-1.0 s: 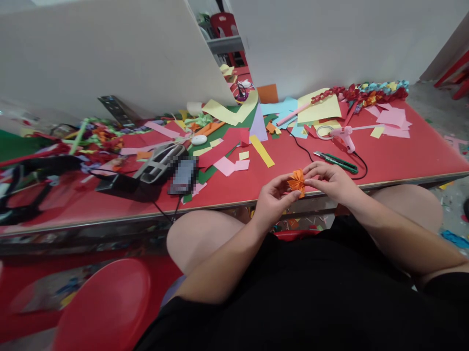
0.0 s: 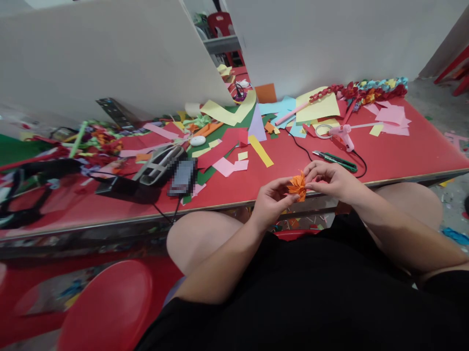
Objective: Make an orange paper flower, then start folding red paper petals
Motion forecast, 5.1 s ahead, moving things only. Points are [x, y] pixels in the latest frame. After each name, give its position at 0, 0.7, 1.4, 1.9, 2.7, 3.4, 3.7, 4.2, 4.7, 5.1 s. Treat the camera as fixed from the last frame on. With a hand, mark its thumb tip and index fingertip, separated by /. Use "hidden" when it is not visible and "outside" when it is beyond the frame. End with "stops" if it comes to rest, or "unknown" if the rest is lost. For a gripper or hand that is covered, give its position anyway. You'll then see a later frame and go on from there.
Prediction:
orange paper flower: [298, 186] [295, 184] [296, 183] [290, 179] [291, 180] [291, 180] [291, 179] [289, 176] [292, 179] [294, 180]
left hand: [299, 198]/[295, 181] [299, 194]/[292, 177] [298, 194]/[289, 181] [290, 187]/[284, 176] [291, 188]/[285, 176] [290, 188]/[286, 176] [291, 187]/[287, 176] [289, 184]/[285, 174] [289, 185]/[288, 174] [292, 188]/[291, 178]
right hand: [302, 189]/[305, 188] [304, 180]/[298, 183] [307, 174]/[302, 179] [327, 150]/[325, 153] [333, 170]/[337, 170] [326, 181]/[332, 175] [324, 169]/[325, 170] [308, 202]/[314, 204] [306, 176]/[308, 180] [301, 184]/[299, 180]

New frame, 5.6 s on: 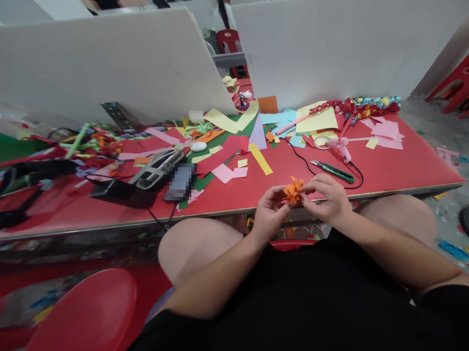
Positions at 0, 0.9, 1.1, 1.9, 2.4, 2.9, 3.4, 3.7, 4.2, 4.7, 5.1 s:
orange paper flower: [293, 192] [291, 194] [292, 195] [295, 198] [292, 195] [290, 194] [290, 195] [291, 195] [288, 191] [289, 191] [279, 184]
pink hot glue gun: [340, 146] [340, 146] [340, 146] [340, 146] [340, 146] [340, 146] [340, 146] [340, 146] [340, 146] [339, 146] [350, 132]
left hand: [296, 202]/[289, 189] [294, 204]/[286, 193] [296, 205]/[287, 194] [300, 212]/[290, 198] [292, 206]/[285, 195] [284, 202]/[285, 189] [290, 208]/[286, 193] [289, 208]/[285, 192] [283, 201]/[283, 187] [279, 196]/[285, 194] [276, 191]/[273, 180]
right hand: [301, 193]/[297, 194] [301, 191]/[296, 194] [302, 192]/[299, 195] [305, 196]/[303, 198] [312, 193]/[303, 195] [313, 192]/[308, 193] [298, 201]/[299, 198] [298, 202]/[299, 198] [325, 170]/[330, 181] [333, 155]/[343, 152] [340, 138]/[340, 146]

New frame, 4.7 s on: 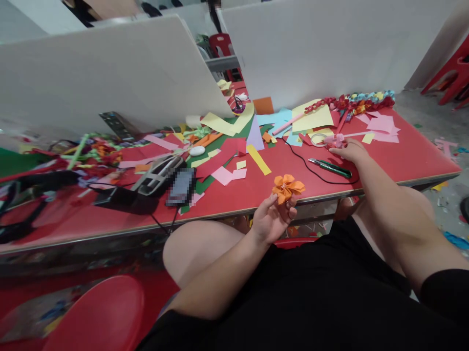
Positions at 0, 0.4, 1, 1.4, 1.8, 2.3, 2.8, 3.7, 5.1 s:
orange paper flower: [287, 188] [277, 182] [276, 183] [276, 184] [277, 184] [276, 184] stops
pink hot glue gun: [336, 142] [344, 128] [319, 178] [318, 181] [319, 181] [319, 182] [317, 193] stops
left hand: [277, 194]/[283, 192] [274, 189]/[271, 179] [277, 193]/[268, 180] [278, 194]/[269, 181] [279, 194]/[271, 183] [279, 195]/[269, 183] [278, 196]/[268, 184] [278, 196]/[265, 184] [276, 200]/[264, 186]
right hand: [330, 152]/[340, 148] [335, 135]/[335, 142] [314, 193]/[306, 185] [315, 194]/[315, 193] [316, 193]/[316, 193] [314, 195]/[312, 192] [315, 201]/[313, 195] [314, 206]/[312, 200] [314, 203]/[318, 201]

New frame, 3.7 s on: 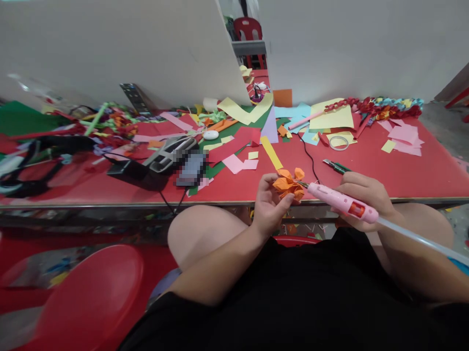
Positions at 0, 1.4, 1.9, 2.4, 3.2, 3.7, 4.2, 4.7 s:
orange paper flower: [289, 183] [291, 185] [288, 185] [296, 186] [295, 185] [301, 188] [302, 191] [302, 192]
pink hot glue gun: [342, 203] [341, 203] [339, 207] [364, 148] [357, 148] stops
left hand: [294, 195]/[280, 180] [291, 198]/[279, 181] [290, 198]/[276, 185] [296, 194]/[287, 182] [296, 189]/[288, 181] [299, 190]/[295, 185] [303, 193]/[298, 189] [303, 194]/[299, 188]
right hand: [333, 211]/[330, 204] [333, 208]/[336, 206] [335, 216]/[330, 205] [359, 155]/[359, 159] [352, 155]/[363, 154] [315, 187]/[309, 186] [309, 198]/[308, 193] [307, 203]/[305, 198]

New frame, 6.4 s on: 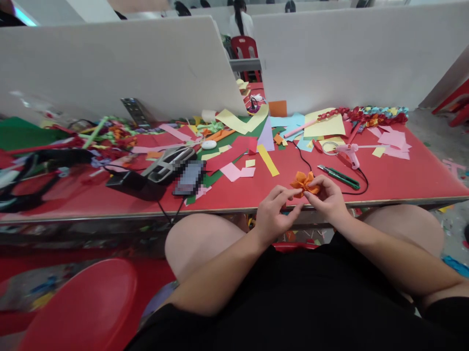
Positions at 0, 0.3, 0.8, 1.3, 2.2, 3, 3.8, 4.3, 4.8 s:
left hand: [301, 203]/[302, 192] [302, 205]/[303, 190] [301, 204]/[301, 194] [300, 203]/[299, 196] [299, 204]/[301, 195] [298, 203]/[294, 194] [291, 200]/[283, 205] [283, 192]/[277, 193] [252, 184]/[254, 188]
right hand: [304, 192]/[309, 188] [303, 192]/[307, 189] [303, 197]/[305, 193] [299, 204]/[302, 195] [302, 201]/[305, 195] [302, 201]/[306, 194] [304, 192]/[309, 188] stops

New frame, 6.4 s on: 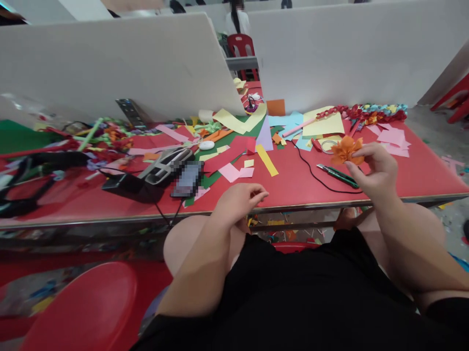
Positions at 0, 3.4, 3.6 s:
orange paper flower: [347, 151] [332, 165] [331, 166]
black smartphone: [188, 179] [196, 176] [198, 182]
left hand: [267, 194]/[265, 200] [185, 147]/[206, 155] [180, 155]/[206, 160]
right hand: [344, 163]/[351, 159] [333, 173]/[333, 170] [333, 173]/[334, 170]

